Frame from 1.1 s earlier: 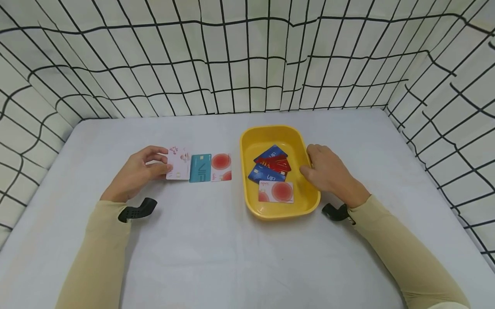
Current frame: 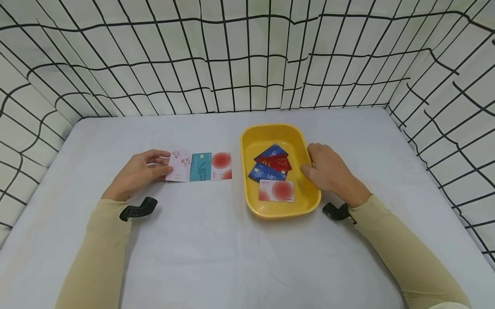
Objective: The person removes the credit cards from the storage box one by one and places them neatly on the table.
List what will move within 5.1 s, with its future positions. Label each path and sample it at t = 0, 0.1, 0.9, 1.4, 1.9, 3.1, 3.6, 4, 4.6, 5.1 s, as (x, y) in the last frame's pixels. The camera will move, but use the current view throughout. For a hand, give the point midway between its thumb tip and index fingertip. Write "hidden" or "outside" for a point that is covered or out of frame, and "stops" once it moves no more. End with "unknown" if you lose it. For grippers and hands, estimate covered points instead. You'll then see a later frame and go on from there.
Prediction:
left hand: (164, 163) (164, 163) (165, 161) (163, 161) (166, 156) (189, 146) (200, 144) (210, 143) (231, 144) (245, 149)

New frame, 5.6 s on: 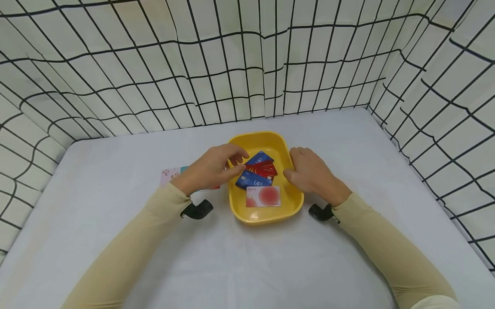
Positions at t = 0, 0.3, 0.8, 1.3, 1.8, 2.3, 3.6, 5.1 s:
left hand: (237, 164) (243, 168) (251, 176) (261, 183) (262, 190) (260, 191) (260, 195) (259, 189)

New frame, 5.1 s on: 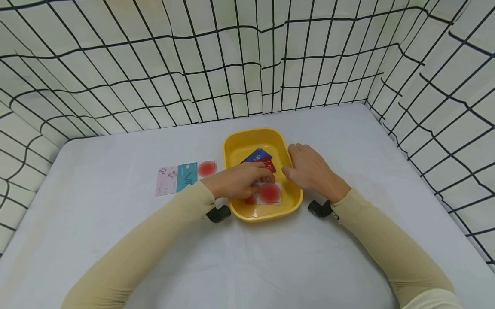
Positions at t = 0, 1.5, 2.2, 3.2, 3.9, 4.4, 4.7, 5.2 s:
white card with red circles: (264, 194) (264, 197) (265, 195) (257, 185) (244, 175) (227, 170) (220, 172) (206, 170)
left hand: (258, 186) (259, 192) (253, 188) (244, 179) (227, 170) (210, 165) (204, 167) (189, 165)

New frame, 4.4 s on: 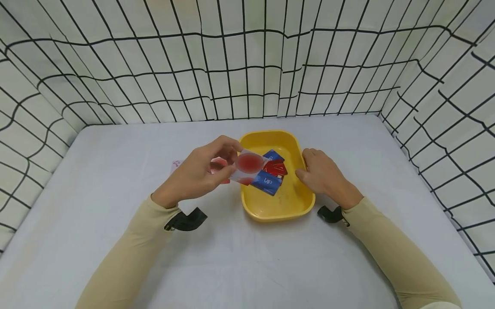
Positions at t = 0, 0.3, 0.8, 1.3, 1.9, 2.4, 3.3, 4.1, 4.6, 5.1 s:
white card with red circles: (247, 167) (240, 169) (225, 167) (212, 163) (198, 157) (186, 154) (171, 158) (163, 164) (160, 168) (157, 170)
left hand: (231, 161) (224, 163) (209, 160) (196, 157) (182, 150) (169, 148) (154, 150) (148, 156) (146, 160) (144, 163)

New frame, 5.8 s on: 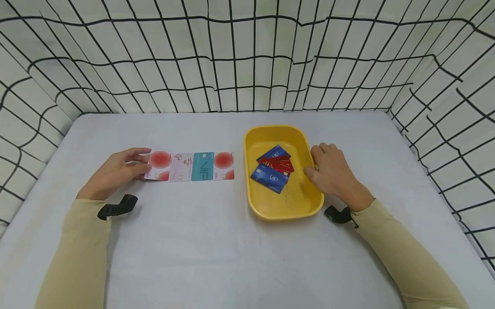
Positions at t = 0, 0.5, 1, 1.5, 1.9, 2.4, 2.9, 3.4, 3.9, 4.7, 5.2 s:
left hand: (145, 158) (144, 160) (145, 159) (142, 159) (144, 156) (152, 149) (171, 144) (195, 141) (214, 143) (239, 148) (252, 154)

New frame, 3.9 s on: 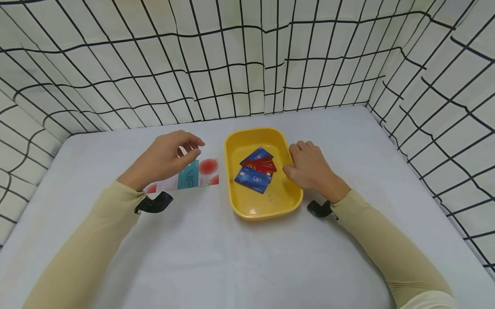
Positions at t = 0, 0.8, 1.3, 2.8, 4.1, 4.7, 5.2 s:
left hand: (193, 150) (218, 153) (231, 157) (255, 174) (257, 179) stops

